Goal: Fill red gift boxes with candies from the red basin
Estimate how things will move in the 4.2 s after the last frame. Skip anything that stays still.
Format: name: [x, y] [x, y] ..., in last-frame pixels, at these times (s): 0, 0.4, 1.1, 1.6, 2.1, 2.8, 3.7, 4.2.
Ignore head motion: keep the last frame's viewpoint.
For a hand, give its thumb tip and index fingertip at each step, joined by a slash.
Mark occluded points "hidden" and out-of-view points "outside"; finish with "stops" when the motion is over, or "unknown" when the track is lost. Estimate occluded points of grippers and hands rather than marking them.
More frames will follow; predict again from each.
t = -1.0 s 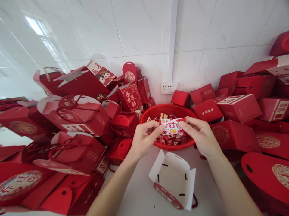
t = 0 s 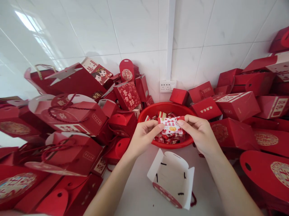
left hand: [166, 124]/[163, 134] [167, 126]/[165, 138] [167, 126]/[162, 139] [168, 126]/[160, 139] [167, 126]/[161, 140] [166, 124]/[166, 136] [170, 131]/[170, 124] [165, 132]/[172, 133]
right hand: [177, 120]/[183, 130] [179, 119]/[184, 129] [178, 119]/[184, 130] [178, 119]/[185, 130] [178, 119]/[185, 130] [178, 119]/[184, 130] [174, 128]/[174, 128] [175, 136]/[171, 118]

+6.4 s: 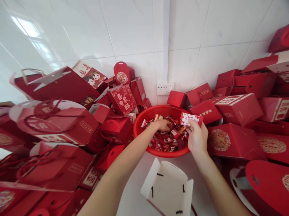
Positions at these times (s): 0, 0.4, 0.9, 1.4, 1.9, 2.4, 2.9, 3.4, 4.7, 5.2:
white and red patterned candy packet: [191, 120] [191, 120] [193, 120] [193, 119] [190, 118] [182, 120] [188, 119] [188, 120] [181, 120] [189, 120]
red and gold candy packet: hidden hidden hidden hidden hidden [166, 118] [168, 120] [169, 122] [171, 117] [177, 119]
left hand: [169, 130]/[170, 129] [161, 132]/[160, 128] [180, 141]/[184, 130] [162, 127]/[162, 123] [164, 123]/[163, 122] [168, 120]/[163, 121] [168, 119]/[166, 121] [164, 122]/[170, 120] [176, 123]/[173, 116] [173, 110]/[174, 112]
right hand: [188, 119]/[192, 119] [190, 119]/[192, 119] [191, 120]/[194, 119] [191, 120]/[195, 120] [190, 118]/[192, 118] [182, 120]/[186, 118] [186, 118]/[187, 115] [185, 118]/[186, 116] [179, 118]/[180, 115] [187, 116]/[188, 114]

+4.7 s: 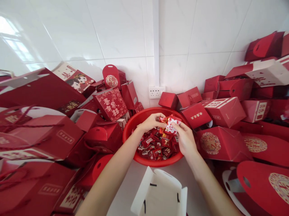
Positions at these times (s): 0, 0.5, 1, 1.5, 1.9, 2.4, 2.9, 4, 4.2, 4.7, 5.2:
white and red patterned candy packet: [173, 125] [181, 124] [179, 125] [182, 125] [182, 126] [181, 126] [176, 125] [178, 122] [181, 125] stops
red and gold candy packet: [163, 122] [169, 123] hidden hidden hidden hidden hidden hidden hidden hidden hidden
small dark red candy packet: hidden hidden hidden hidden hidden [163, 120] [168, 123] [172, 119] [173, 123] hidden hidden
left hand: [168, 127]/[165, 120] [165, 114]/[166, 116] [161, 141]/[168, 133] [160, 131]/[162, 132] [160, 133]/[164, 125] [166, 127]/[163, 125] [170, 127]/[170, 127] [167, 119]/[169, 122] [161, 127]/[162, 130] [152, 133]/[154, 133] [158, 124]/[159, 122]
right hand: [171, 122]/[171, 119] [179, 120]/[179, 119] [178, 122]/[178, 122] [181, 121]/[181, 121] [181, 122]/[181, 122] [180, 122]/[179, 120] [174, 122]/[173, 121] [178, 121]/[178, 119] [180, 120]/[180, 119] [179, 121]/[179, 120] [178, 122]/[178, 120]

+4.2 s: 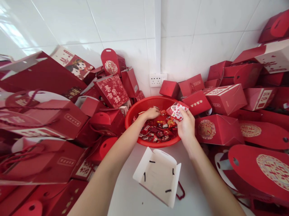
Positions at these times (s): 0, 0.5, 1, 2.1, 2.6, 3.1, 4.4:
left hand: [160, 115]/[161, 117] [152, 120]/[153, 120] [157, 111]/[158, 110] [156, 134]/[158, 131] [162, 122]/[162, 122] [160, 141]/[165, 135] [166, 117]/[162, 118]

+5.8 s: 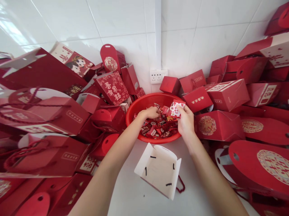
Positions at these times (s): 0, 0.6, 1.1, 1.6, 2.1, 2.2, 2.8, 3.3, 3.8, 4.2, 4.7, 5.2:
white and red patterned candy packet: [177, 109] [178, 109] [178, 109] [178, 109] [178, 109] [178, 108] [177, 108] [173, 111] [168, 114] [169, 115] [171, 116] [170, 117]
red candy packet with round white emblem: [166, 111] [166, 111] [166, 112] [167, 112] [167, 112] [167, 112] [166, 111] [159, 119] [156, 124] [157, 125] [159, 127] [158, 129]
small red wrapped candy: hidden hidden hidden hidden hidden hidden [160, 106] [153, 104] [153, 110] [156, 111] [156, 116] [154, 117]
left hand: [159, 117]/[159, 119] [156, 135]/[157, 132] [158, 136]/[159, 133] [159, 141]/[161, 138] [164, 122]/[166, 123] [163, 119]/[165, 119] [166, 106]/[165, 105] [154, 103]/[150, 102] [154, 112]/[150, 110] [154, 113]/[150, 112] [162, 120]/[157, 113] [159, 121]/[153, 115]
right hand: [176, 105]/[177, 104] [176, 105]/[176, 105] [176, 105]/[176, 105] [176, 105]/[176, 104] [177, 105]/[177, 104] [177, 105]/[177, 104] [176, 105]/[176, 104] [171, 107]/[169, 103] [160, 114]/[161, 109] [160, 113]/[162, 111] [161, 116]/[162, 113] [160, 117]/[161, 116]

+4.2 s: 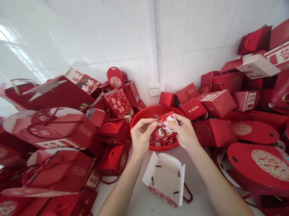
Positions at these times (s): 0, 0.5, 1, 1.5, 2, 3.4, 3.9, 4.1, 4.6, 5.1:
white and red patterned candy packet: [170, 123] [172, 124] [171, 125] [171, 127] [172, 125] [175, 124] [175, 125] [175, 125] [174, 127] [169, 152]
red candy packet with round white emblem: [161, 133] [163, 135] [162, 136] [162, 138] [162, 138] [164, 139] [165, 139] [165, 140] [165, 143] [164, 185]
small red wrapped candy: [159, 121] [159, 125] [158, 126] [158, 129] [156, 127] [160, 128] [160, 127] [160, 128] [157, 133] [154, 151]
left hand: [158, 122]/[154, 121] [165, 128]/[160, 122] [163, 129]/[157, 124] [163, 134]/[157, 129] [160, 128]/[156, 127] [159, 124]/[159, 124] [161, 129]/[160, 123] [162, 131]/[161, 124] [159, 135]/[159, 128] [154, 157]/[154, 144]
right hand: [163, 122]/[165, 120] [164, 124]/[164, 122] [164, 125]/[164, 125] [163, 127]/[162, 128] [164, 125]/[167, 130] [166, 124]/[169, 129] [166, 124]/[169, 128] [166, 125]/[167, 128] [166, 127]/[167, 128] [162, 158]/[164, 163]

